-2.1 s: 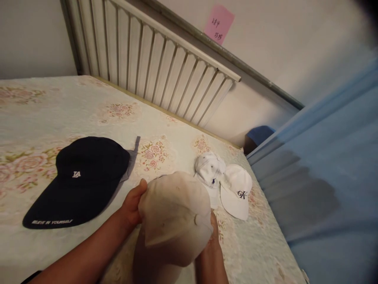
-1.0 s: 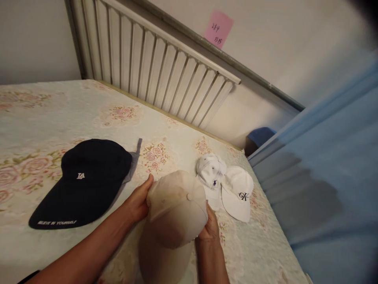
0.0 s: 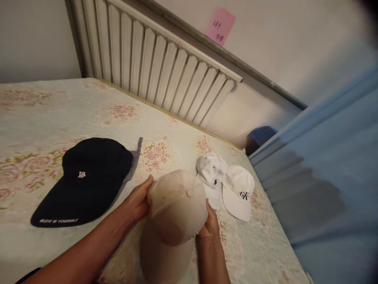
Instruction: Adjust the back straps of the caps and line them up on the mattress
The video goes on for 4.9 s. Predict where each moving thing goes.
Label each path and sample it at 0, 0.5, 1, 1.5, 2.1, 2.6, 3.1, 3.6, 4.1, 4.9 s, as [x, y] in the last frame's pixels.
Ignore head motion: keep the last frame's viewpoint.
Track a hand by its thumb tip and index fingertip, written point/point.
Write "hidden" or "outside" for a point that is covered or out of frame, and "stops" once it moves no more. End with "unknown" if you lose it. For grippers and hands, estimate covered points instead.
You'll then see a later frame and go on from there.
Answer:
left hand: [157, 178]/[168, 181] [155, 180]/[167, 182] [157, 187]/[167, 183] [161, 184]/[165, 180] [159, 186]/[168, 181] [165, 188]/[170, 182] [166, 188]/[171, 181] [165, 188]/[170, 181] [164, 190]/[170, 182] [162, 190]/[168, 180]

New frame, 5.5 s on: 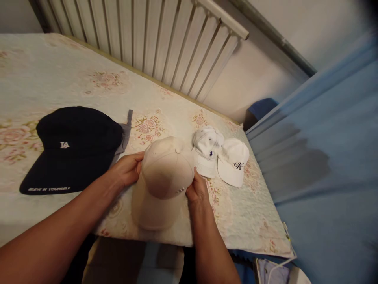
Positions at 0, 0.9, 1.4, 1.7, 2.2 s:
beige baseball cap: [164, 180] [168, 180] [168, 180] [164, 178] [158, 170]

